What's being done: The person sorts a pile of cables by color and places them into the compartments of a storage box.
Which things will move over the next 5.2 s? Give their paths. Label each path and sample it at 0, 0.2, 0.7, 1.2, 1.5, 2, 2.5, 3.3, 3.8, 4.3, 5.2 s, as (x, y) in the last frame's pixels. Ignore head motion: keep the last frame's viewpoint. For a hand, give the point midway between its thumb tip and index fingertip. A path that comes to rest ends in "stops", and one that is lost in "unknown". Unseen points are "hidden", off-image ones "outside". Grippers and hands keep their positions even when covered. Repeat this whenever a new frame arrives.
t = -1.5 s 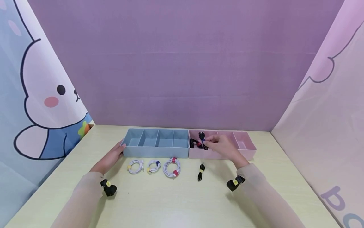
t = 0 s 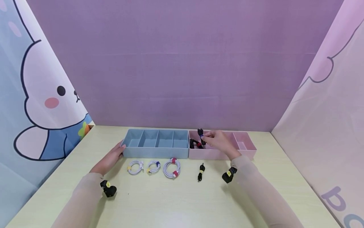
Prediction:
right hand: (201, 138) (201, 138) (202, 137) (202, 139) (201, 141) (202, 145) (202, 157) (206, 171) (203, 174) (201, 174) (200, 176)

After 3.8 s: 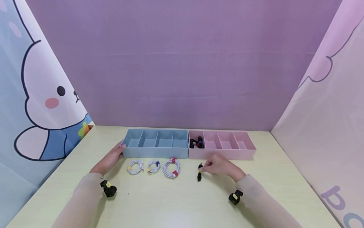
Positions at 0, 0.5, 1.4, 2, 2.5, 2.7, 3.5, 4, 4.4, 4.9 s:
black cable with yellow tie: (200, 172) (199, 173) (198, 172) (198, 171) (198, 169) (197, 165) (197, 157) (197, 152) (198, 148) (198, 143)
right hand: (203, 173) (201, 174) (199, 175) (198, 174) (196, 171) (196, 167) (196, 158) (196, 154) (196, 150) (196, 144)

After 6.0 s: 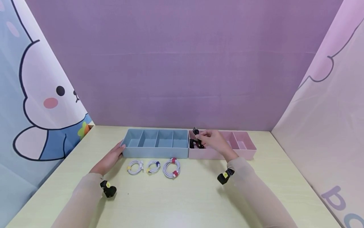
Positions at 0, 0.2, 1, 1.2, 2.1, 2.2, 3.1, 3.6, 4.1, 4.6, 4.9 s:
right hand: (196, 137) (197, 137) (198, 136) (198, 136) (193, 140) (192, 141) (186, 150) (182, 154) (177, 160) (175, 163) (174, 165)

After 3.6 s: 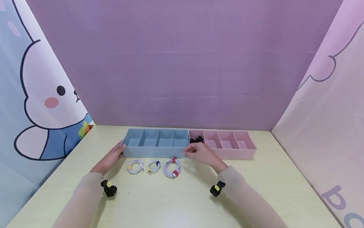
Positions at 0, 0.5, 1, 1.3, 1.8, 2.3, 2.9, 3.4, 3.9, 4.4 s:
large white coiled cable with red ties: (172, 168) (172, 168) (172, 168) (172, 168) (172, 168) (171, 170) (171, 170) (172, 167) (173, 163) (175, 160)
right hand: (182, 154) (178, 160) (176, 163) (174, 165) (175, 168) (176, 166) (175, 165) (175, 161) (177, 157) (178, 155)

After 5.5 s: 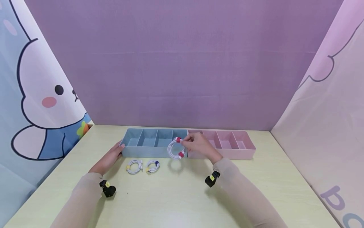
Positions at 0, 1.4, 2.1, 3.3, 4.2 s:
large white coiled cable with red ties: (176, 149) (180, 138) (181, 136) (181, 139) (183, 139)
right hand: (181, 145) (185, 134) (185, 132) (183, 132) (182, 132)

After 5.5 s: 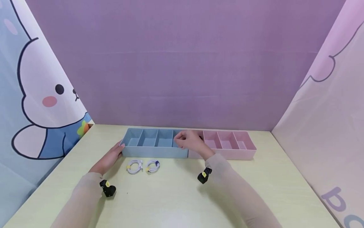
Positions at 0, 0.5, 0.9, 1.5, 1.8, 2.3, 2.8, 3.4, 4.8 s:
right hand: (173, 141) (168, 147) (163, 154) (158, 158) (157, 159) (155, 162) (154, 163) stops

